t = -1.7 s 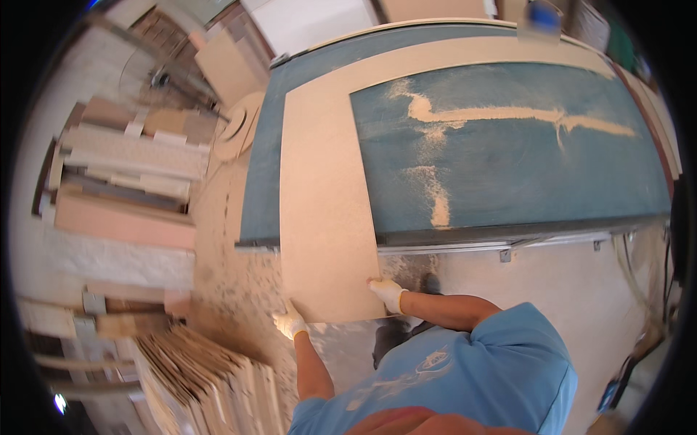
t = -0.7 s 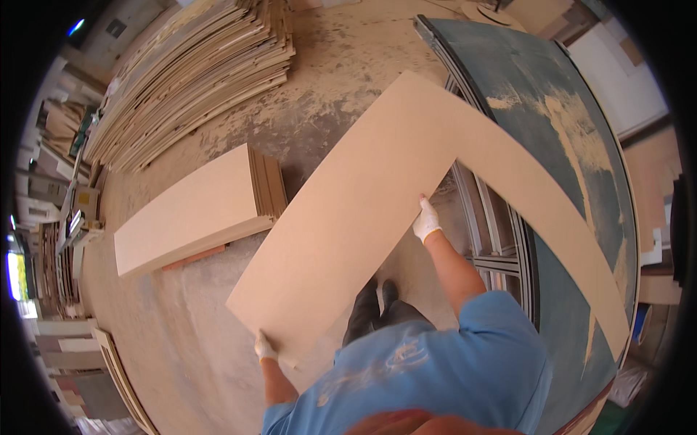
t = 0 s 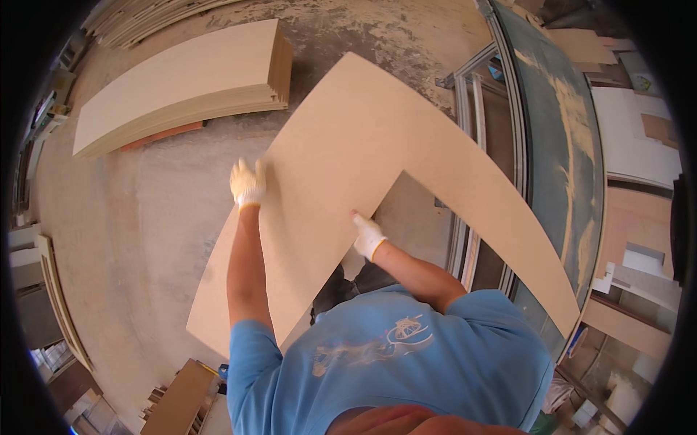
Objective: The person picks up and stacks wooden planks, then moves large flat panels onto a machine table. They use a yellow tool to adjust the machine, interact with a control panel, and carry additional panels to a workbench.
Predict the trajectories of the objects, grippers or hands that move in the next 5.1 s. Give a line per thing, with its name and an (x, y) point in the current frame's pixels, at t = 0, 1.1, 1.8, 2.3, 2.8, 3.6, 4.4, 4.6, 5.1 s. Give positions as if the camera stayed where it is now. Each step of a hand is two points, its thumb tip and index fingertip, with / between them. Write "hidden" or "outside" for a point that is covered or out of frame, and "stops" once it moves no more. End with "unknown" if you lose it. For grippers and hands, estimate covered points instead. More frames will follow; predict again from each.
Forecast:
L-shaped wooden panel: (354, 158) (334, 278) (284, 291) (220, 334) (161, 346) (105, 357) (83, 346) (82, 349) (71, 350)
left hand: (260, 163)/(242, 163) (272, 276)/(266, 279) (374, 319)/(372, 307) (279, 322)/(270, 309) (175, 346)/(176, 329) (120, 353)/(119, 335) (94, 346)/(91, 331) (95, 351)/(93, 337) (82, 354)/(81, 346)
right hand: (352, 211)/(348, 208) (472, 296)/(485, 288) (422, 315)/(442, 306) (316, 346)/(330, 335) (251, 315)/(263, 301) (92, 314)/(88, 301) (60, 301)/(58, 291) (51, 286)/(50, 279) (42, 284)/(42, 281)

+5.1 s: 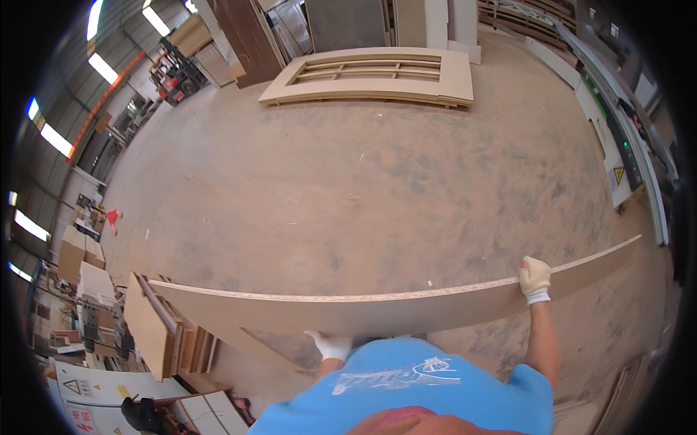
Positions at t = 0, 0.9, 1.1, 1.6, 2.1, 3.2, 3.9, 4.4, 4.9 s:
L-shaped wooden panel: (316, 314) (308, 133) (318, 106) (319, 66) (322, 49) (310, 49) (322, 51) (326, 60) (323, 63)
left hand: (307, 329)/(326, 312) (300, 130)/(315, 121) (301, 99)/(314, 99) (304, 61)/(314, 62) (312, 41)/(321, 43) unknown
right hand: (521, 261)/(525, 270) (429, 78)/(433, 82) (420, 48)/(423, 53) (396, 20)/(400, 23) (395, 12)/(398, 15) (384, 15)/(388, 18) (382, 32)/(386, 35) (368, 55)/(368, 56) (368, 64)/(367, 68)

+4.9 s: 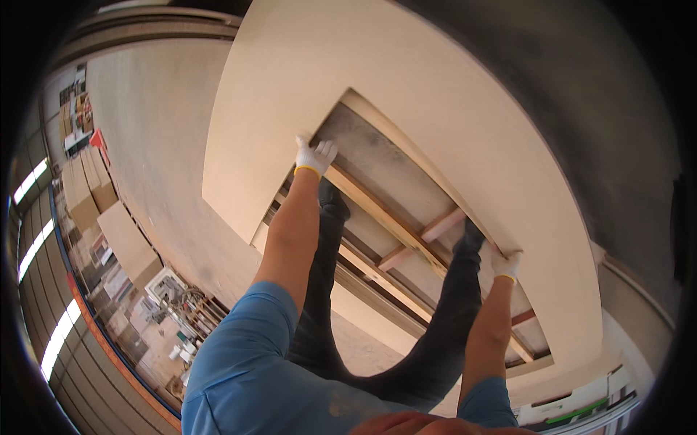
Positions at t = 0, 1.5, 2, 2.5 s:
L-shaped wooden panel: (419, 92) (401, 73) (421, 77) (429, 84)
left hand: (297, 136)/(318, 142) (300, 122)/(301, 125) (292, 118)/(305, 118) (332, 202)/(327, 209)
right hand: (525, 248)/(515, 238) (525, 227)/(516, 221) (531, 222)/(519, 220) (473, 248)/(469, 250)

